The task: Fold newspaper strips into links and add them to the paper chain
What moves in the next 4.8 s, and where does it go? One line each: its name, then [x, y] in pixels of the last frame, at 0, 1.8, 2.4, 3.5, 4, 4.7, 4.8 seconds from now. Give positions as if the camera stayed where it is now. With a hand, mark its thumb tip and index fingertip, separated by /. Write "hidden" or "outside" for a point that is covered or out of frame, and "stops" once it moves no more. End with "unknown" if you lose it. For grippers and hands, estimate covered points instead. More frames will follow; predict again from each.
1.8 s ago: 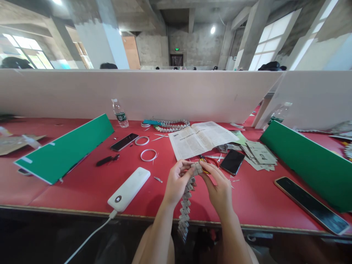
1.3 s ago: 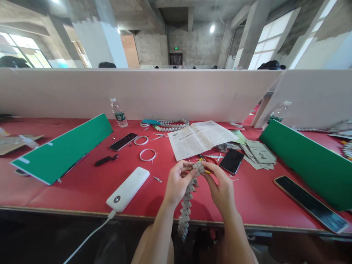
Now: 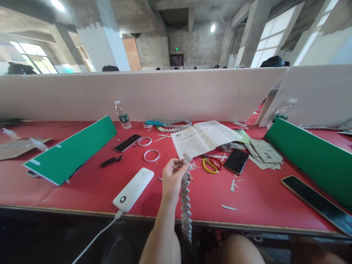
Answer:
zigzag folded paper chain: [186, 198] [188, 200] [193, 199] [185, 194] [182, 195] [188, 199] [188, 199]
small newspaper strip: hidden hidden hidden hidden [224, 150] [219, 161] [215, 158]
left hand: [190, 162]/[184, 163] [188, 161]/[185, 163] [188, 162]/[191, 160] [175, 160]/[181, 156] [172, 159]/[177, 155] [179, 160]/[183, 158] [184, 160]/[185, 159]

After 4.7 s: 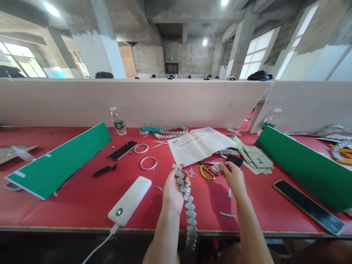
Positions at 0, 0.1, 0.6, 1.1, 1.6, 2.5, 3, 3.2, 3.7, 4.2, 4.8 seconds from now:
small newspaper strip: [217, 167] [213, 164] [193, 172] [192, 170] [183, 168] [184, 165] [186, 167] [187, 166] [197, 165] [190, 167] [193, 169]
left hand: [180, 167]/[183, 165] [185, 167]/[185, 165] [191, 168]/[187, 164] [190, 167]/[185, 165] [184, 166]/[177, 160] [183, 166]/[179, 161] [186, 166]/[184, 162] [187, 166]/[185, 161] [187, 166]/[184, 162] [184, 166]/[184, 164] [194, 171]/[188, 164]
right hand: [220, 162]/[219, 167] [217, 163]/[215, 165] [199, 173]/[196, 173] [196, 170]/[194, 169] [188, 169]/[186, 170] [187, 168]/[186, 163] [190, 169]/[189, 169] [191, 170]/[187, 166] [200, 166]/[198, 166] [192, 168]/[191, 170] [196, 173]/[195, 172]

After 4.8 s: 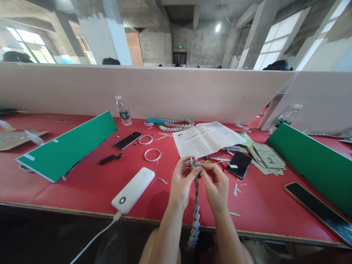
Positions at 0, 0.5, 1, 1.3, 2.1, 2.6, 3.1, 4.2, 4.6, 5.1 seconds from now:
small newspaper strip: [198, 164] [199, 164] [202, 165] [202, 165] [204, 168] stops
left hand: [199, 167]/[194, 159] [200, 166]/[196, 159] [201, 167]/[198, 158] [201, 168]/[197, 158] [204, 170]/[202, 159] stops
right hand: [201, 169]/[200, 168] [201, 169]/[200, 169] [205, 168]/[204, 171] [205, 169]/[203, 171] [207, 170]/[206, 175] [207, 169]/[207, 176] [207, 169]/[205, 172] [209, 169]/[208, 176] stops

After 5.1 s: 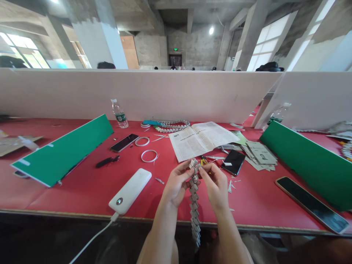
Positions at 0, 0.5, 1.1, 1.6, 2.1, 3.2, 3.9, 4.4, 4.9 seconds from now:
small newspaper strip: [199, 166] [200, 166] [201, 168] [206, 167] [202, 168] [199, 165] [197, 165] stops
right hand: [201, 168]/[202, 175] [204, 167]/[203, 170] [204, 169]/[200, 168] [206, 168]/[203, 167] [203, 168]/[198, 166] [204, 167]/[201, 166] [202, 168]/[199, 167] [204, 167]/[200, 161] [201, 168]/[198, 166]

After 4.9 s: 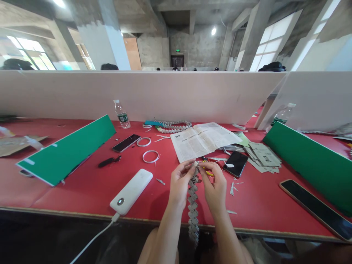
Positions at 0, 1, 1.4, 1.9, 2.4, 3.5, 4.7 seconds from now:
zigzag folded paper chain: [193, 202] [187, 204] [184, 202] [183, 203] [183, 203] [185, 211] [182, 211]
small newspaper strip: [197, 165] [195, 170] [191, 168] [191, 169] [195, 171] [200, 177] [200, 181]
left hand: [197, 166]/[195, 161] [197, 170]/[199, 163] [188, 166]/[188, 161] [190, 169]/[190, 160] [197, 173]/[192, 170] [203, 179]/[205, 167] [203, 184]/[205, 182]
right hand: [203, 169]/[199, 167] [200, 170]/[203, 168] [197, 172]/[195, 171] [197, 174]/[193, 161] [201, 174]/[197, 168] [208, 172]/[203, 173] [203, 173]/[202, 175]

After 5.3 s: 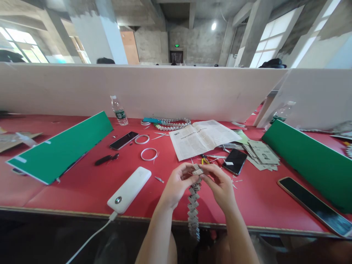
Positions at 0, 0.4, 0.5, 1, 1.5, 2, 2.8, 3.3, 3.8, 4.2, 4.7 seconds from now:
zigzag folded paper chain: [193, 203] [192, 202] [190, 204] [182, 204] [185, 204] [188, 203] [196, 206] [187, 208] [187, 206] stops
small newspaper strip: [229, 164] [229, 164] [229, 164] [229, 164] [229, 164] [229, 164] [229, 164] [230, 157] [194, 170] [198, 168] [214, 163]
left hand: [201, 175]/[199, 169] [191, 165]/[193, 172] [191, 165]/[193, 172] [188, 164]/[190, 171] [190, 166]/[194, 169] [192, 164]/[194, 167] [187, 161]/[188, 166] [189, 160]/[189, 166] [195, 165]/[194, 167] [199, 169]/[198, 166] [181, 167]/[186, 163]
right hand: [202, 174]/[198, 167] [198, 176]/[193, 170] [196, 177]/[191, 172] [193, 177]/[189, 175] [193, 173]/[199, 172] [195, 171]/[194, 173] [233, 164]/[234, 161] [227, 161]/[225, 162] [198, 175]/[198, 177] [200, 168]/[198, 165] [213, 165]/[212, 164]

